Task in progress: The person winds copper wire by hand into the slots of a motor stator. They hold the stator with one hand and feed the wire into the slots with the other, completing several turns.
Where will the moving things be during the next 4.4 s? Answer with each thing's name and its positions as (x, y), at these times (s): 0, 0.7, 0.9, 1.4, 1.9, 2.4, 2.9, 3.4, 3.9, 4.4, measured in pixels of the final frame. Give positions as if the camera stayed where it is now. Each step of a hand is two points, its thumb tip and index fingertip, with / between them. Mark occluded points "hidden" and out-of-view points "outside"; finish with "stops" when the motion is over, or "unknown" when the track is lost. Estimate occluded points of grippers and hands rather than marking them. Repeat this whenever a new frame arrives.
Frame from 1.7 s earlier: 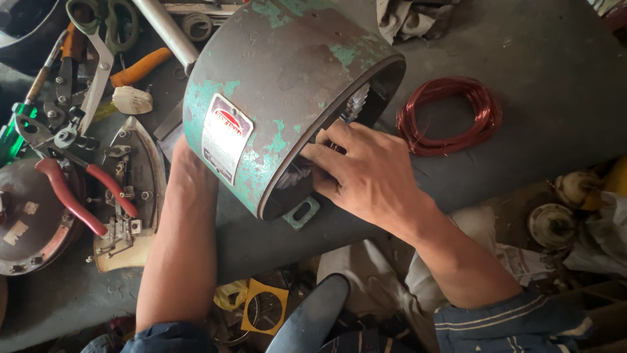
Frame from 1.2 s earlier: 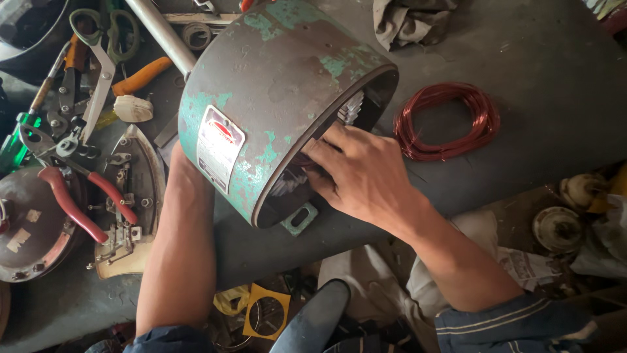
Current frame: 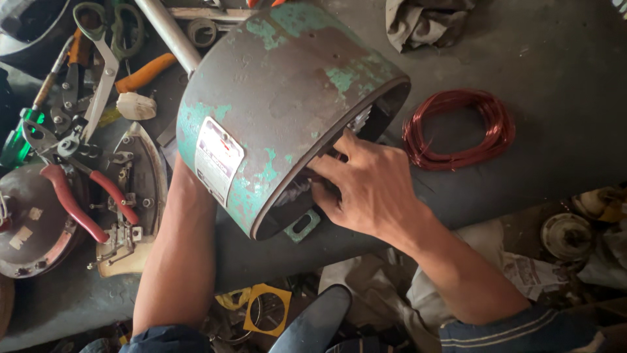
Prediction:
green motor stator housing: (292, 118) (291, 114) (293, 113) (302, 108) (308, 101) (312, 96) (306, 99) (305, 102) stops
left hand: (218, 99)/(229, 95) (216, 100)/(225, 93) (219, 102)/(228, 95) (229, 104)/(238, 95) (244, 105)/(253, 95) (254, 103)/(264, 93) (254, 100)/(264, 90) (248, 99)/(259, 88) stops
right hand: (317, 183)/(306, 161) (309, 180)/(298, 155) (314, 184)/(298, 157) (313, 180)/(318, 154) (312, 185)/(298, 162) (302, 178)/(292, 148) (299, 175)/(292, 152) (308, 178)/(294, 147) (309, 175)/(300, 160) (311, 178)/(297, 151)

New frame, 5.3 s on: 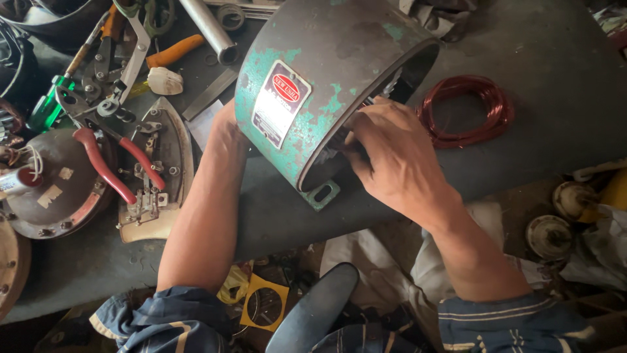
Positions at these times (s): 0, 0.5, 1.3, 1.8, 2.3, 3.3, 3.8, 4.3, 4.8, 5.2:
green motor stator housing: (335, 88) (335, 89) (320, 97) (320, 102) (326, 102) (318, 97) stops
copper wire winding coil: (366, 104) (350, 141) (349, 139) hidden hidden (358, 117) (367, 113) (369, 105) stops
left hand: (287, 94)/(300, 78) (282, 81)/(298, 75) (258, 95)/(271, 81) (254, 117)/(264, 99) (260, 116)/(268, 96) (257, 109)/(265, 76) (257, 135)/(265, 89) (260, 133)/(266, 98) (261, 136)/(267, 93) (261, 131)/(267, 92)
right hand: (348, 149)/(349, 128) (352, 167)/(340, 125) (344, 154)/(344, 130) (347, 153)/(354, 136) (346, 155)/(347, 141) (340, 153)/(331, 143) (335, 151)/(337, 132) (338, 153)/(332, 122) (341, 150)/(334, 134) (340, 145)/(336, 129)

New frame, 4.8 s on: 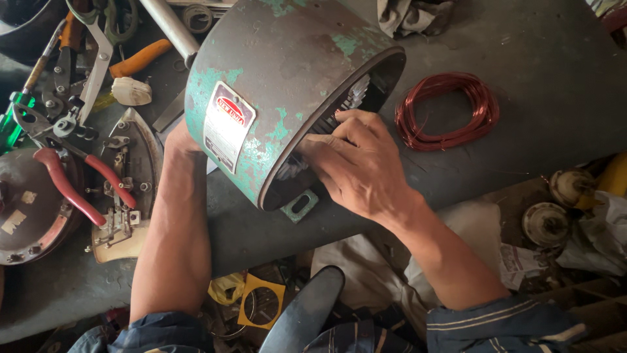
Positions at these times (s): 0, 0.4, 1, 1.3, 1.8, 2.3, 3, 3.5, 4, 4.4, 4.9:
copper wire winding coil: (338, 114) (337, 116) (321, 127) (317, 145) (322, 133) hidden hidden hidden hidden hidden hidden
left hand: (236, 143)/(241, 97) (237, 138)/(240, 95) (240, 141)/(243, 100) (239, 138)/(242, 93) (240, 122)/(248, 91) (250, 144)/(260, 95) (249, 142)/(258, 95) (246, 141)/(259, 103) (249, 141)/(259, 98) (249, 142)/(259, 97) (244, 133)/(251, 96)
right hand: (313, 160)/(302, 146) (311, 156)/(303, 142) (308, 157)/(312, 144) (309, 152)/(326, 147) (308, 147)/(325, 143) (300, 149)/(309, 132) (300, 151)/(306, 137) (300, 144)/(302, 126) (303, 145)/(302, 124) (304, 143)/(308, 129) (311, 155)/(312, 137)

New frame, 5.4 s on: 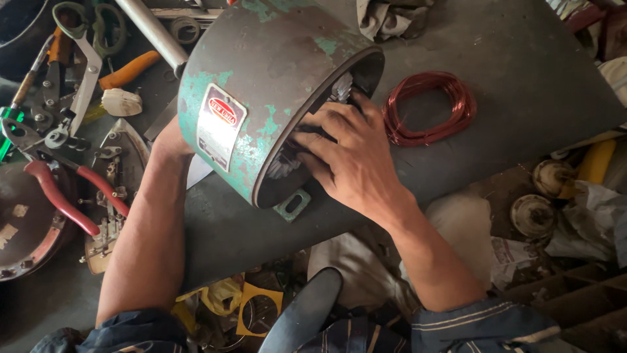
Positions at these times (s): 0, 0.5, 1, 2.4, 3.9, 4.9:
green motor stator housing: (279, 96) (278, 97) (280, 94) (293, 86) stops
left hand: (229, 142)/(235, 107) (226, 143)/(232, 105) (237, 146)/(239, 105) (254, 137)/(251, 86) (247, 137)/(240, 83) (246, 139)/(245, 84)
right hand: (304, 157)/(299, 137) (302, 157)/(293, 131) (303, 151)/(295, 133) (313, 149)/(310, 140) (306, 148)/(306, 133) (302, 145)/(297, 127)

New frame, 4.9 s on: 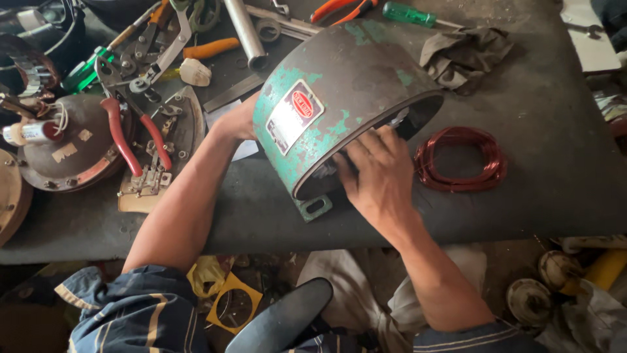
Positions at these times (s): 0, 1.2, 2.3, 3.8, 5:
right hand: (338, 158)/(340, 141) (345, 172)/(347, 157) (341, 169)/(349, 160) (342, 171)/(350, 169) (344, 177)/(350, 170)

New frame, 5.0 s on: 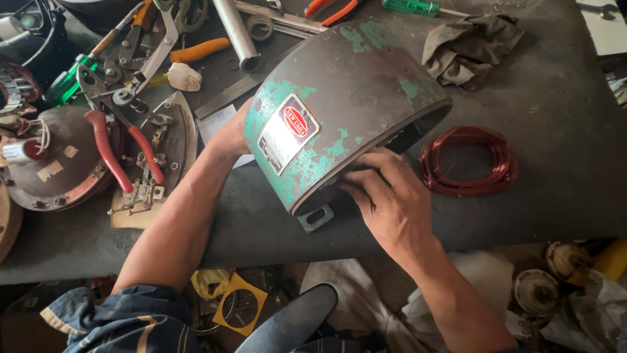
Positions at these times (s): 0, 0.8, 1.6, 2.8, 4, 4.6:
green motor stator housing: (345, 116) (339, 113) (337, 109) (347, 102) (357, 81) (388, 70)
copper wire winding coil: hidden hidden (364, 142) (365, 131) (365, 131) (371, 112)
left hand: (286, 146)/(297, 96) (286, 137)/(289, 92) (229, 125)/(275, 108) (232, 106)/(269, 73) (283, 71)/(247, 35) (268, 66)/(297, 55)
right hand: (345, 183)/(351, 176) (345, 178)/(348, 170) (347, 176)/(352, 175) (428, 104)/(439, 67) (429, 88)/(458, 48) (367, 151)/(371, 138)

